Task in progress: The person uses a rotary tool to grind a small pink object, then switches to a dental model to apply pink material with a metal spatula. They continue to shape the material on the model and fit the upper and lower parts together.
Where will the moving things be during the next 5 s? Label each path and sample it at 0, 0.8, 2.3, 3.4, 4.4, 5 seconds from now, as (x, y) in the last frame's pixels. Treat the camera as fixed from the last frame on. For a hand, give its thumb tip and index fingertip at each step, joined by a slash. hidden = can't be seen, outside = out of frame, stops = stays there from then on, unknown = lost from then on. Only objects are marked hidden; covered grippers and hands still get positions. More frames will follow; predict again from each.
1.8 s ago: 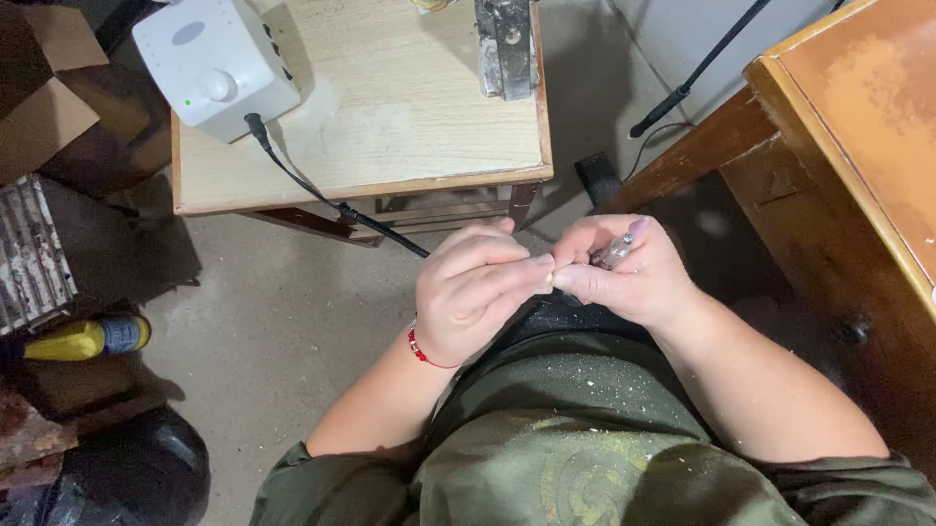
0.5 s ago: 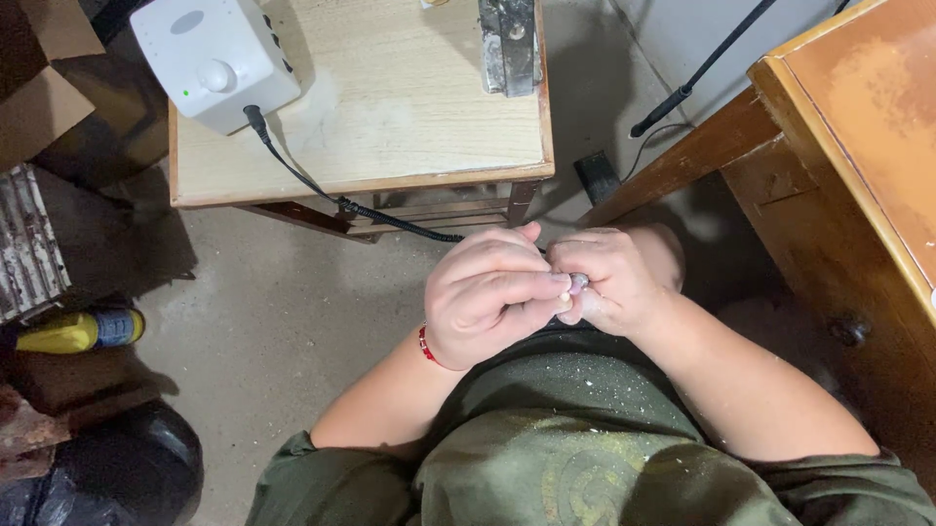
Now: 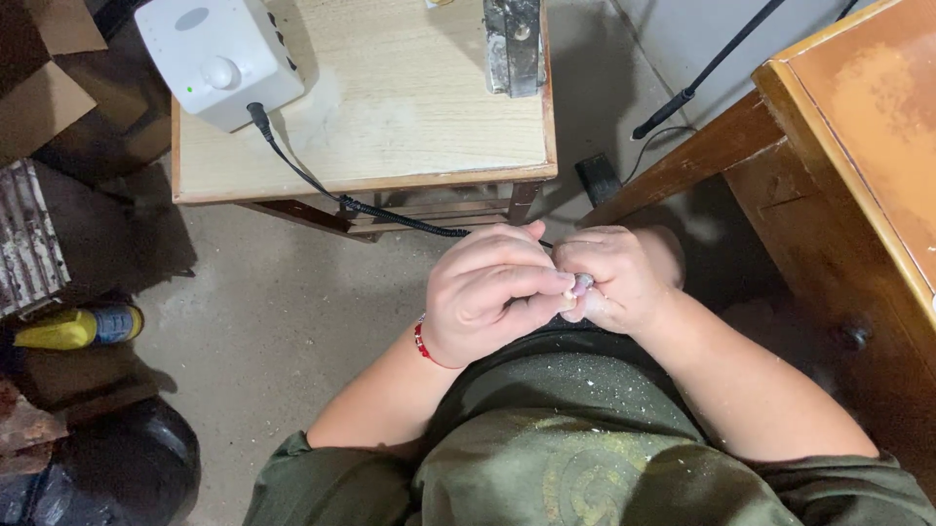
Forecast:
rotary tool handpiece with pink bit: (584, 278) (589, 275) (618, 253) (593, 279) stops
small artificial tooth: (567, 295) (568, 291) (558, 269) (575, 295) stops
left hand: (573, 284)/(568, 286) (571, 284)/(566, 286) (553, 264)/(563, 258) (577, 300)/(581, 283) (579, 296)/(582, 284) (576, 292)/(580, 282)
right hand: (566, 295)/(568, 290) (564, 299)/(576, 284) (560, 269)/(563, 268) (570, 296)/(578, 294) (569, 296)/(572, 293) (573, 292)/(581, 290)

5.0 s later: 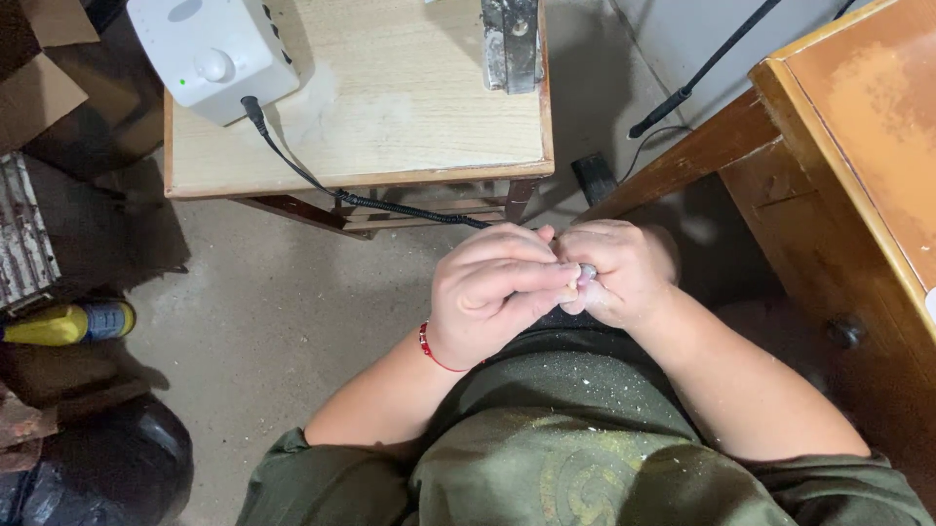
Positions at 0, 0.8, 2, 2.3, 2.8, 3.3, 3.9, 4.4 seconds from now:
rotary tool handpiece with pink bit: (588, 270) (594, 266) (596, 267) (603, 248) (555, 234) (473, 155) (359, 89) (432, 131)
left hand: (572, 288)/(576, 278) (570, 282)/(582, 273) (572, 279)/(575, 269) (545, 268)/(546, 259) (482, 204)/(475, 202) (283, 66)/(299, 63) (351, 127)/(348, 117) (489, 217)/(467, 217)
right hand: (569, 288)/(577, 287) (570, 286)/(575, 272) (567, 273)/(571, 272) (549, 262)/(558, 275) (535, 248)/(530, 242) (446, 157)/(461, 143) (349, 99)/(352, 84) (643, 349)/(637, 315)

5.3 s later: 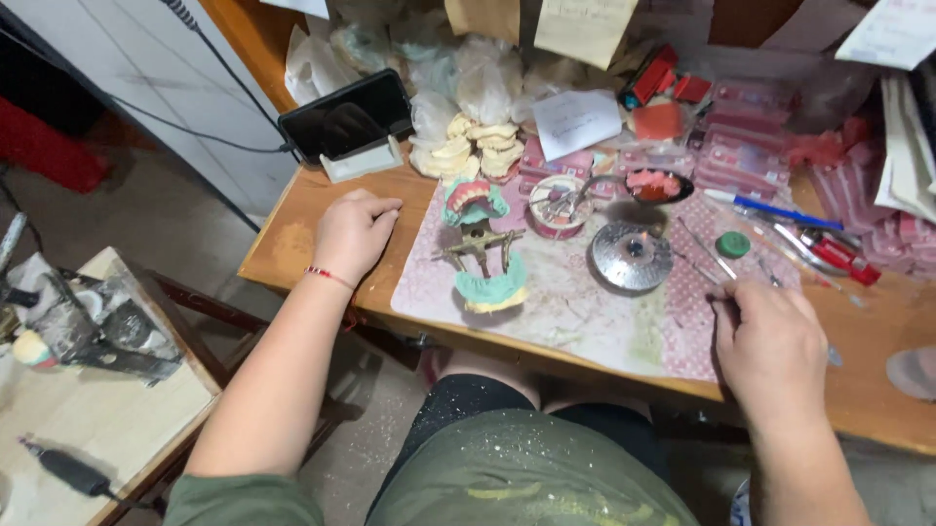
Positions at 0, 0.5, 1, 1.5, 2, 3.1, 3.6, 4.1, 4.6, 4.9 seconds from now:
hinged articulator with green dental models: (483, 244) (481, 245) (487, 242) (518, 286) (536, 333) stops
metal wax spatula: (708, 279) (718, 297) (744, 304) (704, 276) (706, 282) (703, 288) stops
left hand: (391, 211)/(400, 205) (464, 234)/(476, 164) (496, 222)/(496, 167) (534, 259)/(529, 203) (561, 306)/(572, 253) (555, 307)/(563, 261) stops
right hand: (718, 304)/(727, 301) (743, 334)/(743, 313) (720, 308)/(733, 294) (716, 274)/(696, 270) (719, 279)/(694, 268) (697, 294)/(683, 282) stops

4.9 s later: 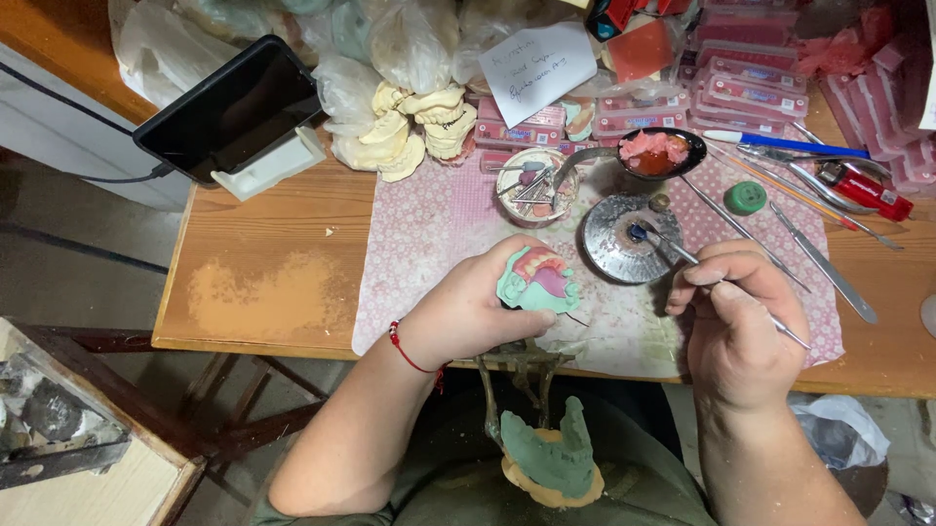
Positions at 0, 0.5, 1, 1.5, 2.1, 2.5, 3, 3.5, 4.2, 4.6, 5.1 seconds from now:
metal wax spatula: (724, 286) (719, 289) (586, 322) (587, 336) (594, 333) (728, 276) (726, 280) (753, 225) (602, 339) (605, 346) (609, 349)
right hand: (718, 291)/(700, 280) (707, 285)/(694, 265) (602, 353)/(572, 333) (602, 364)/(573, 344) (613, 361)/(580, 341) (723, 273)/(713, 260) (718, 276)/(709, 265) (740, 206)/(722, 197) (587, 349)/(570, 327) (592, 357)/(574, 338) (600, 359)/(580, 343)

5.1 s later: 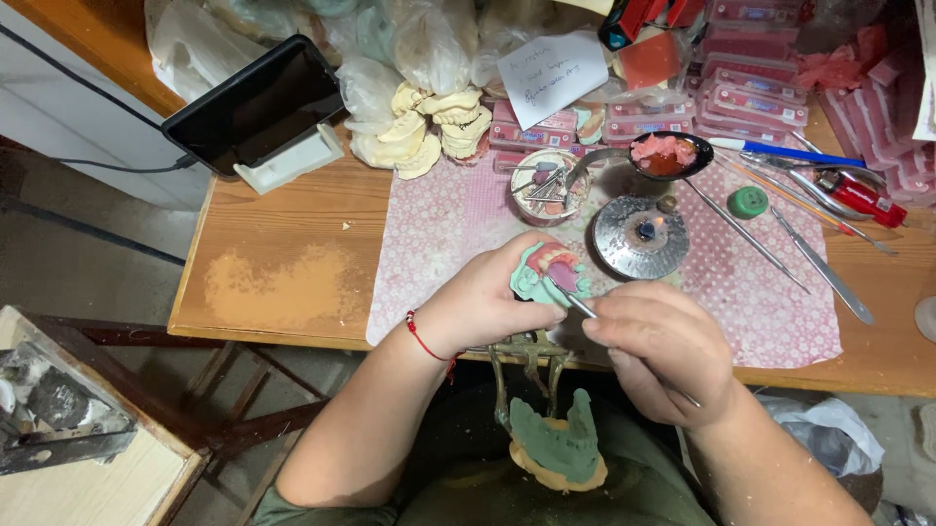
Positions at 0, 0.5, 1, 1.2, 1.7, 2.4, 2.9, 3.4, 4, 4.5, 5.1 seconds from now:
hinged articulator with green dental models: (532, 349) (533, 349) (532, 350) (533, 350) (533, 350) (531, 352) (531, 349) (532, 350) (533, 351) (532, 353) (230, 426)
metal wax spatula: (619, 338) (621, 341) (618, 341) (618, 340) (620, 340) (626, 339) (612, 337) (612, 330) (774, 223) (769, 271) (713, 268)
left hand: (557, 314)/(564, 254) (559, 316)/(566, 256) (558, 315)/(565, 255) (556, 315)/(564, 255) (559, 317)/(564, 256) (559, 315)/(566, 256) (558, 313)/(566, 256) (557, 317)/(564, 254) (558, 315)/(562, 261) (551, 319)/(550, 266) (231, 379)/(208, 327)
right hand: (610, 347)/(590, 332) (613, 351)/(594, 336) (609, 351)/(589, 335) (609, 347)/(591, 334) (611, 351)/(590, 333) (627, 352)/(601, 326) (606, 350)/(584, 318) (613, 359)/(587, 323) (765, 222)/(746, 209) (763, 347)/(756, 226) (620, 352)/(604, 328)

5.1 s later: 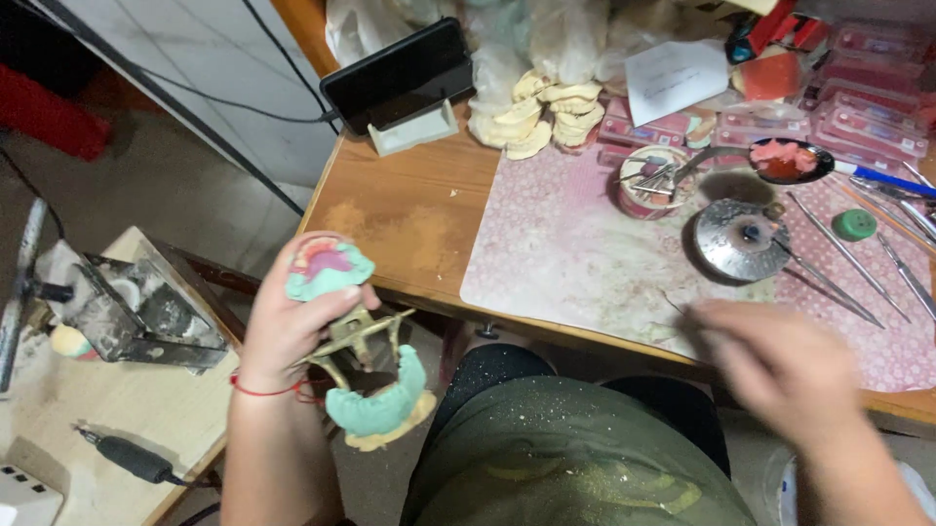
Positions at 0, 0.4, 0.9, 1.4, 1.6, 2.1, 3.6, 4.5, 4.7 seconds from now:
hinged articulator with green dental models: (352, 336) (277, 372) (254, 370) (357, 330) (406, 314) (551, 314) stops
left hand: (362, 295)/(346, 248) (283, 328)/(265, 282) (266, 327)/(248, 275) (377, 294)/(373, 232) (431, 279)/(436, 221) (593, 298)/(633, 249) (597, 298)/(630, 258) stops
right hand: (714, 340)/(699, 315) (389, 354)/(432, 250) (439, 201)/(423, 197) (465, 192)/(470, 190) (482, 178)/(485, 177) (687, 254)/(680, 247) (619, 257)/(616, 245) (617, 260)/(618, 251) (617, 264)/(616, 253)

